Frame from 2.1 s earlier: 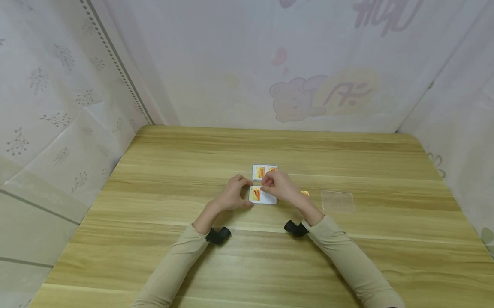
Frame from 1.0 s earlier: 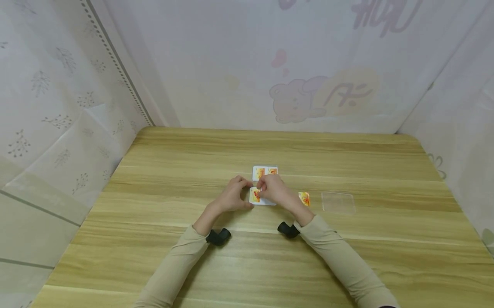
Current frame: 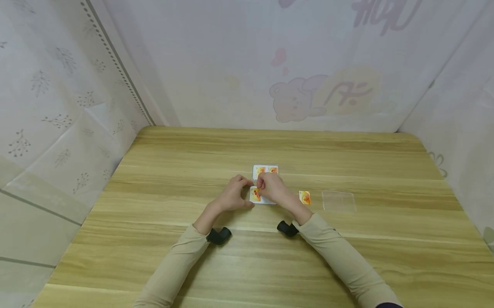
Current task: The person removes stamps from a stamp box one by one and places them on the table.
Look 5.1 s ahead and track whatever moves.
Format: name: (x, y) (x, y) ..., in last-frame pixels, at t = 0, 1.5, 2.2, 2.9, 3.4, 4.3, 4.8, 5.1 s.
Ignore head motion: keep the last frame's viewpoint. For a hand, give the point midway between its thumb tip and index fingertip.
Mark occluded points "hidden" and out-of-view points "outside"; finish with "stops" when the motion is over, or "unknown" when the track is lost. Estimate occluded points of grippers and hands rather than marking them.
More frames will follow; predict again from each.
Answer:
yellow and red stamp: (255, 195) (257, 196) (260, 193) (265, 192) (270, 193) (280, 193) (285, 194) (287, 195)
right hand: (254, 191) (254, 193) (257, 187) (262, 187) (267, 187) (278, 187) (283, 188) (284, 189)

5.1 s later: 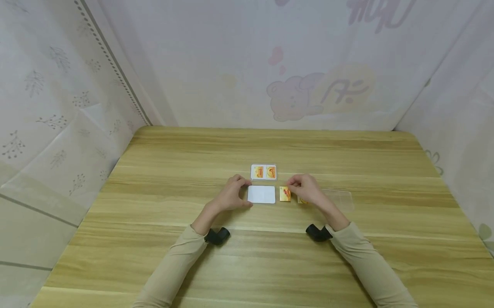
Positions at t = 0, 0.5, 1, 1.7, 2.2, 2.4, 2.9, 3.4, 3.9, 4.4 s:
left hand: (245, 196) (245, 196) (245, 196) (246, 196) (249, 190) (253, 189) (268, 188) (285, 190) (301, 193) (316, 196)
right hand: (282, 188) (283, 190) (284, 190) (284, 189) (289, 185) (291, 185) (301, 184) (313, 184) (324, 184) (335, 188)

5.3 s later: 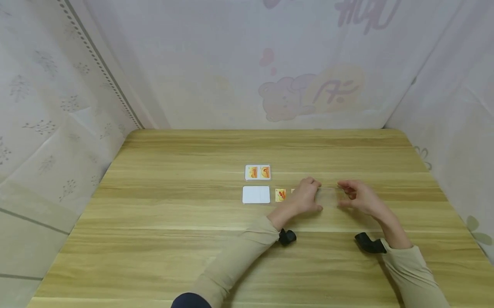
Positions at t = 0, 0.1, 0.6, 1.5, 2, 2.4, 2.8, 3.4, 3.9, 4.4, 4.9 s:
clear plastic box lid: (330, 198) (330, 198) (330, 197) (329, 193) (322, 190) (313, 188) (306, 186) (293, 186) (284, 186) (273, 187) (264, 187)
left hand: (316, 197) (316, 197) (316, 195) (315, 192) (308, 189) (299, 188) (291, 187) (279, 187) (268, 187) (258, 188) (249, 189)
right hand: (334, 195) (334, 197) (334, 198) (333, 195) (327, 192) (318, 191) (311, 190) (298, 189) (288, 189) (277, 190) (268, 190)

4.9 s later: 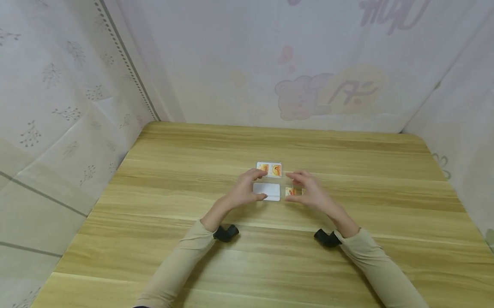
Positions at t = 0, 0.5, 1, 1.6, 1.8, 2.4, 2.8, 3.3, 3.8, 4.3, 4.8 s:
clear plastic box lid: (276, 185) (269, 187) (266, 188) (266, 189) stops
left hand: (261, 186) (253, 189) (250, 190) (250, 191) (250, 192) (251, 191) (248, 176) (251, 168) stops
right hand: (280, 188) (271, 191) (268, 193) (267, 193) (267, 194) (267, 193) (269, 184) (269, 172) stops

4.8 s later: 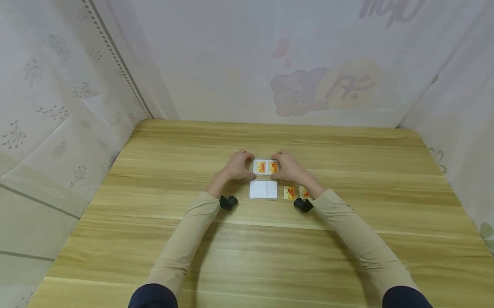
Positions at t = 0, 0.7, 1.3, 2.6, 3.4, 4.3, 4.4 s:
clear plastic box lid: (266, 167) (266, 167) (269, 165) (291, 165) (307, 167) (319, 168) (321, 169)
right hand: (265, 168) (266, 167) (271, 166) (292, 165) (306, 168) (322, 171) (323, 171)

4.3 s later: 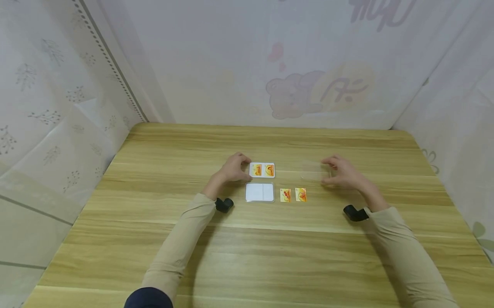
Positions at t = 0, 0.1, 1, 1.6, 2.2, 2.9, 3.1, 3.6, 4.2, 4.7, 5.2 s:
right hand: (317, 172) (318, 172) (324, 175) (324, 175) (318, 171) (303, 166) (297, 165) (284, 164) (273, 164) (266, 166) (264, 167)

